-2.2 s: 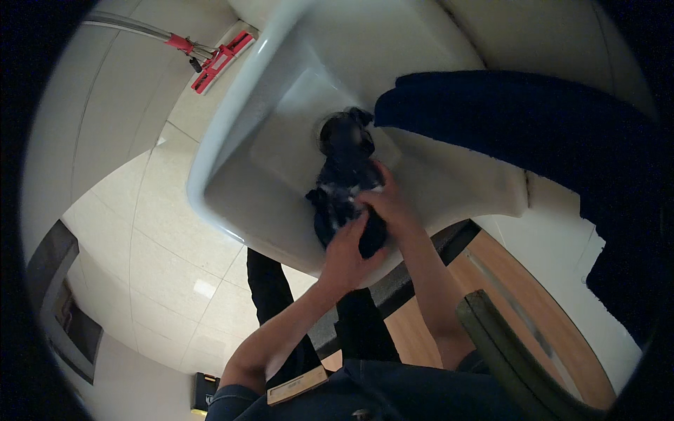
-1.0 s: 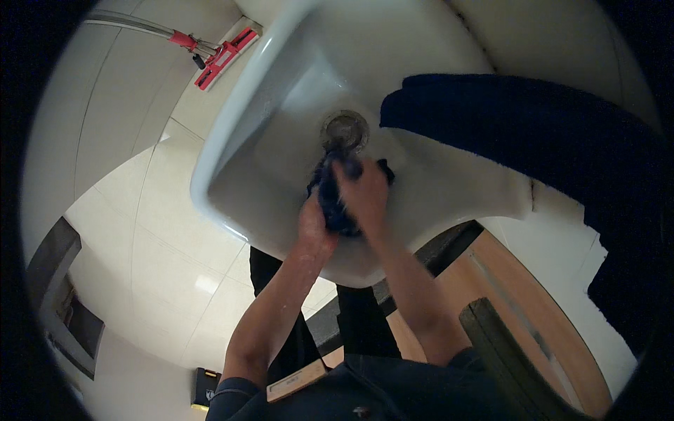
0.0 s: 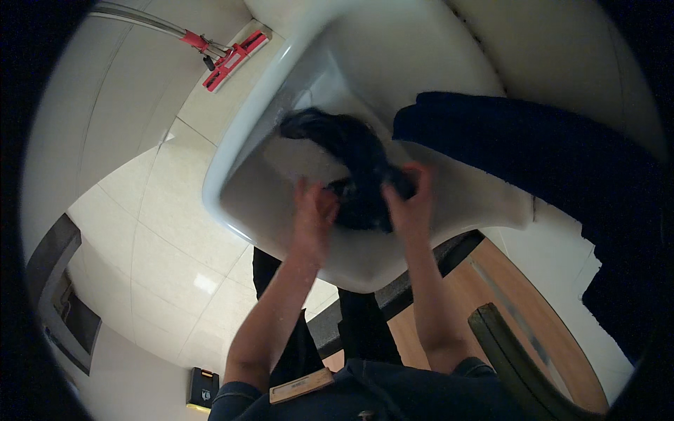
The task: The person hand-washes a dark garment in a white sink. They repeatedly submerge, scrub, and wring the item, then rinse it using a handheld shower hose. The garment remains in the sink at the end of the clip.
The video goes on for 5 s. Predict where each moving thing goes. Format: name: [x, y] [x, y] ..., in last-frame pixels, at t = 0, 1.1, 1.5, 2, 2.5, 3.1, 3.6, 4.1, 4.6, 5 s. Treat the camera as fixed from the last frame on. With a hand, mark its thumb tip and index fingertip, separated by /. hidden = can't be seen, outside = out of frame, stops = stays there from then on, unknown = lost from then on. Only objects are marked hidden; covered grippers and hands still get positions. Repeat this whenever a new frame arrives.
dark navy wet cloth: [360, 168] [355, 209] [379, 176] [343, 191] [350, 184] [345, 193] [384, 180] [350, 187] [367, 194] [345, 189]
left hand: [310, 183]/[322, 182] [349, 206]/[356, 205] [359, 193]/[361, 162] [350, 183]/[361, 185] [337, 173]/[352, 174] [361, 192]/[362, 195] [362, 224]/[350, 195] [337, 188]/[343, 183] [351, 185]/[351, 189] [336, 216]/[333, 188]
right hand: [384, 182]/[396, 167] [369, 201]/[373, 194] [394, 159]/[376, 134] [349, 187]/[364, 180] [349, 179]/[359, 181] [372, 180]/[377, 177] [398, 172]/[409, 145] [358, 174]/[376, 165] [389, 189]/[393, 181] [401, 243]/[408, 219]

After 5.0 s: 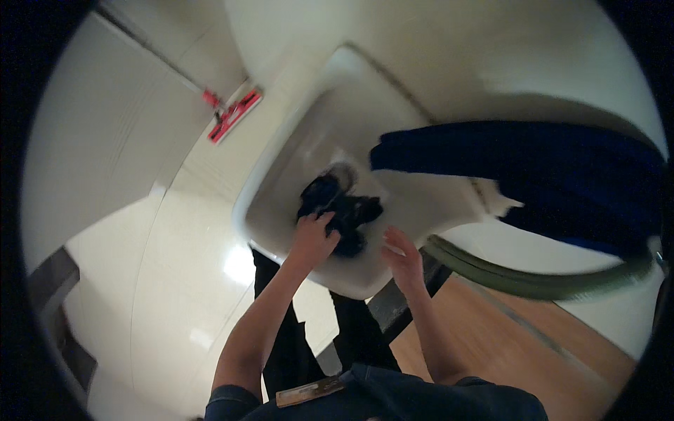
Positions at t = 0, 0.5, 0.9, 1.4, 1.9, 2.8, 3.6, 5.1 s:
dark navy wet cloth: [339, 213] [369, 263] [369, 263] [369, 263] [349, 238] [331, 214] [330, 205] [331, 214]
blue towel: [542, 171] [542, 171] hidden [348, 295] [328, 199] [343, 191] [347, 189] [341, 208]
left hand: [334, 232]/[329, 212] [393, 218]/[398, 185] [419, 234]/[407, 172] [359, 220]/[349, 177] [321, 241]/[320, 220] [330, 178]/[331, 171] [341, 194]/[339, 173] [336, 214]/[327, 186]
right hand: [387, 247]/[390, 229] [570, 212]/[588, 183] unknown

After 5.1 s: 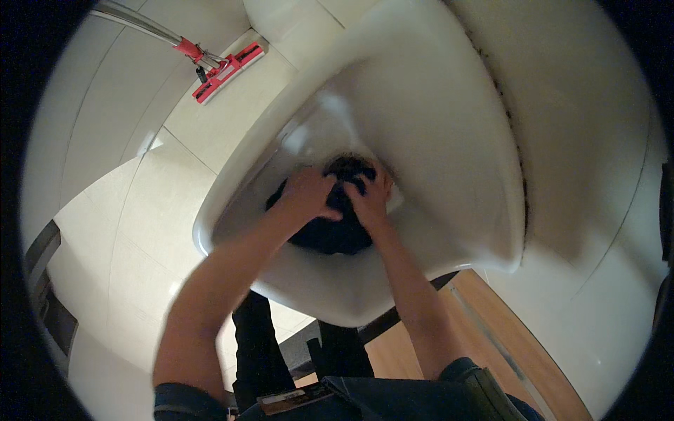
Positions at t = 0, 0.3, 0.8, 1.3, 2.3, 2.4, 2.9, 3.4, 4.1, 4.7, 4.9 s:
dark navy wet cloth: [324, 226] [302, 214] [307, 204] [302, 204] [299, 213] stops
blue towel: [339, 210] [326, 225] [332, 221] [356, 214] [333, 257] [329, 266] [382, 229] [347, 237] [343, 245] [359, 267] [350, 263]
left hand: [331, 221]/[326, 181] [320, 236]/[325, 190] [312, 249]/[315, 208] [323, 240]/[319, 198] [336, 241]/[334, 226] [337, 252]/[334, 235] [357, 254]/[343, 220] [332, 231]/[341, 221] [321, 232]/[333, 222] [331, 253]/[353, 244] [313, 255]/[347, 262]
right hand: [342, 185]/[355, 170] [327, 207]/[341, 196] [315, 242]/[329, 224] [397, 188]/[391, 182] [337, 259]/[354, 252] [343, 262]/[358, 253] [389, 247]/[427, 201] [348, 223]/[362, 219] [362, 226]/[367, 226] [398, 266]/[380, 215] [341, 298]/[362, 274]

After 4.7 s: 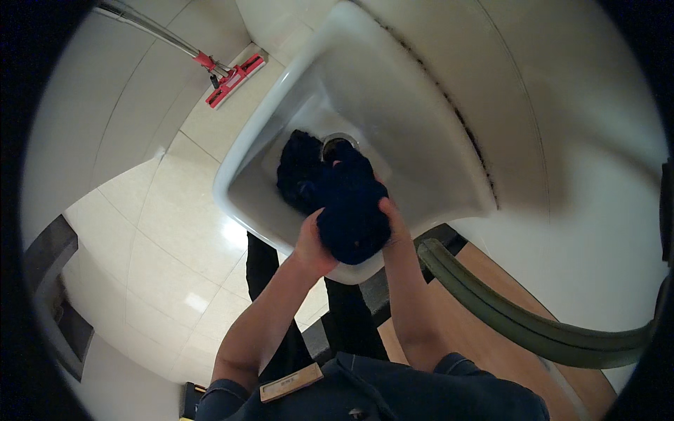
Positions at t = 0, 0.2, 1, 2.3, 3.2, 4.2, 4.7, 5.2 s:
blue towel: [351, 213] [341, 206] [365, 217] [350, 183] [320, 177] [331, 169] [330, 182] [333, 179]
left hand: [327, 201]/[347, 201] [312, 204]/[341, 211] [369, 181]/[357, 178] [376, 172]/[377, 164] [311, 169]/[291, 150] [315, 194]/[340, 157] [322, 202]/[331, 165] [335, 171]/[326, 139]
right hand: [378, 201]/[364, 168] [334, 233]/[349, 209] [425, 214]/[417, 195] [402, 177]/[401, 154] [333, 172]/[342, 149] [315, 193]/[339, 177] [340, 195]/[349, 185] [338, 153]/[352, 148]

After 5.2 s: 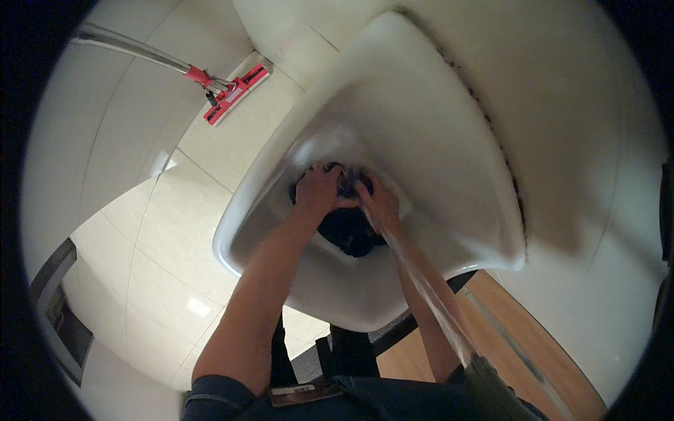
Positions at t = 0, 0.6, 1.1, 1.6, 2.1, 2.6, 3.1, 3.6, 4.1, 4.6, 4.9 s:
blue towel: [345, 216] [352, 239] [346, 230] [342, 227] [335, 235] [351, 224] [345, 225] [334, 219] [345, 221] [351, 244] [336, 223]
left hand: [347, 207]/[337, 170] [322, 266]/[341, 247] [346, 212]/[334, 190] [347, 216]/[339, 188] [322, 271]/[322, 244] [336, 227]/[330, 190] [349, 222]/[342, 188] [325, 249]/[330, 217] [344, 257]/[347, 229] [348, 308]/[359, 294] [330, 290]/[334, 277]
right hand: [352, 188]/[366, 178] [376, 285]/[388, 259] [372, 191]/[380, 193] [353, 210]/[364, 202] [339, 261]/[351, 243] [373, 197]/[377, 197] [354, 197]/[364, 190] [333, 247]/[338, 239] [377, 215]/[378, 213] [403, 278]/[406, 268] [346, 201]/[364, 186]

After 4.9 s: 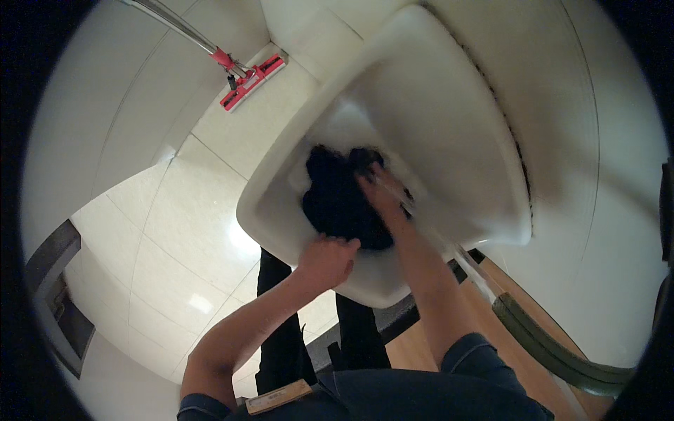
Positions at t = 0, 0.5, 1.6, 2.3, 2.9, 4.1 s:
blue towel: [348, 202] [366, 237] [351, 213] [355, 209] [354, 194] [341, 208]
left hand: [344, 262]/[348, 249] [361, 193]/[337, 171] [336, 219]/[345, 187] [344, 202]/[343, 171] [358, 186]/[364, 153] [343, 196]/[343, 157]
right hand: [358, 181]/[375, 168] [389, 271]/[400, 278] [366, 232]/[370, 215] [376, 204]/[379, 200] [372, 185]/[377, 174] [362, 198]/[370, 183]

